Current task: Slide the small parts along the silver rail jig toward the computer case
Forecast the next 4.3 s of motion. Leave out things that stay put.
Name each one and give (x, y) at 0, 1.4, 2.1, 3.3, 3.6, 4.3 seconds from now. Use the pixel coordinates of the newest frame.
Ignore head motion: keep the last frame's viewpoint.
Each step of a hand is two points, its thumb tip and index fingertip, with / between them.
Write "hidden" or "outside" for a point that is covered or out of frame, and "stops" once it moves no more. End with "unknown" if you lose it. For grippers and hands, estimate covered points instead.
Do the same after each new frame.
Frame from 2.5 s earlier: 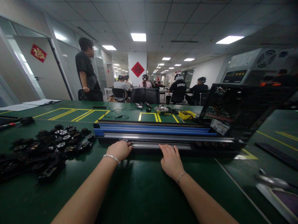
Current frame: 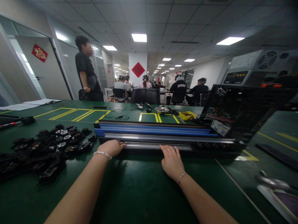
small black part with metal plate: (121, 142) hidden (81, 144) stops
small black part with metal plate: (200, 146) (200, 146) (200, 146) (198, 143) (198, 143) (194, 144)
right hand: (166, 158)/(160, 146) (166, 158)/(160, 146) (165, 154)/(163, 144) (189, 148)/(195, 140) stops

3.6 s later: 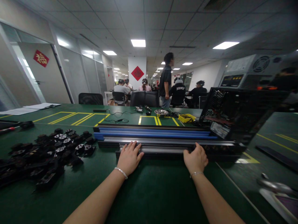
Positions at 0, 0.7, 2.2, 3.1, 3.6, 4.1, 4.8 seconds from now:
small black part with metal plate: (197, 146) (194, 147) (189, 147) (187, 148) (186, 148) stops
right hand: (189, 151)/(196, 143) (189, 151)/(194, 144) (186, 151)/(190, 144) (185, 151)/(188, 142) (184, 151)/(187, 142) stops

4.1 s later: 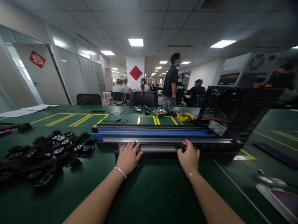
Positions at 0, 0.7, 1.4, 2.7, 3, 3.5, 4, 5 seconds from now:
small black part with metal plate: (183, 146) (182, 146) (180, 146) (175, 147) (173, 147) (170, 147) (168, 147) (164, 147)
right hand: (182, 150)/(185, 140) (181, 150)/(184, 141) (179, 150)/(182, 145) (176, 151)/(176, 147) (175, 151)/(174, 148) (174, 152)/(173, 148) (173, 153)/(171, 148) (170, 155)/(167, 148)

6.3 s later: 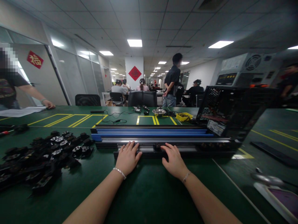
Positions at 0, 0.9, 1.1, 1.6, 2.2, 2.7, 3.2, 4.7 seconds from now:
small black part with metal plate: (157, 147) (155, 147) (153, 147) (151, 147) (149, 146) (149, 147) (148, 146) (143, 147)
left hand: (140, 152)/(139, 144) (145, 161)/(151, 152) (145, 161)/(151, 151) (145, 162)/(152, 150) (146, 162)/(153, 150) (146, 161)/(153, 149) (145, 160)/(152, 150) (145, 156)/(147, 148)
right hand: (165, 158)/(161, 148) (163, 160)/(158, 148) (163, 161)/(157, 148) (160, 164)/(154, 149) (160, 164)/(152, 149) (159, 164)/(153, 149) (163, 160)/(160, 147) (167, 155)/(163, 153)

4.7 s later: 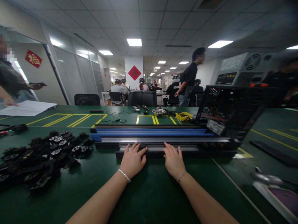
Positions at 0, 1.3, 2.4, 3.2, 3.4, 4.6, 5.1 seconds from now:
small black part with metal plate: (142, 146) (135, 146) (128, 146) (124, 145) (123, 145) (93, 147) hidden
left hand: (145, 155)/(147, 148) (141, 150)/(141, 147) (134, 150)/(132, 151) (131, 149)/(128, 152) (130, 148)/(126, 152) (105, 151)/(97, 155) unknown

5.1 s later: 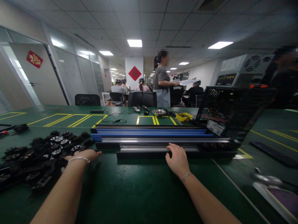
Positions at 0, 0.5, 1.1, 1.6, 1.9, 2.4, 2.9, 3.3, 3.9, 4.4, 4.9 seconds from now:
small black part with metal plate: (205, 146) (204, 146) (202, 146) (200, 146) (199, 146) (199, 146) (198, 146) (197, 146) (196, 146) stops
right hand: (169, 153)/(167, 149) (190, 146)/(201, 141) (195, 148)/(206, 144) (193, 149)/(205, 143) (193, 149)/(204, 144) (194, 149)/(203, 143) (194, 149)/(202, 143) (193, 148)/(200, 143) (192, 149)/(200, 143) (192, 148)/(199, 142) (192, 148)/(197, 143)

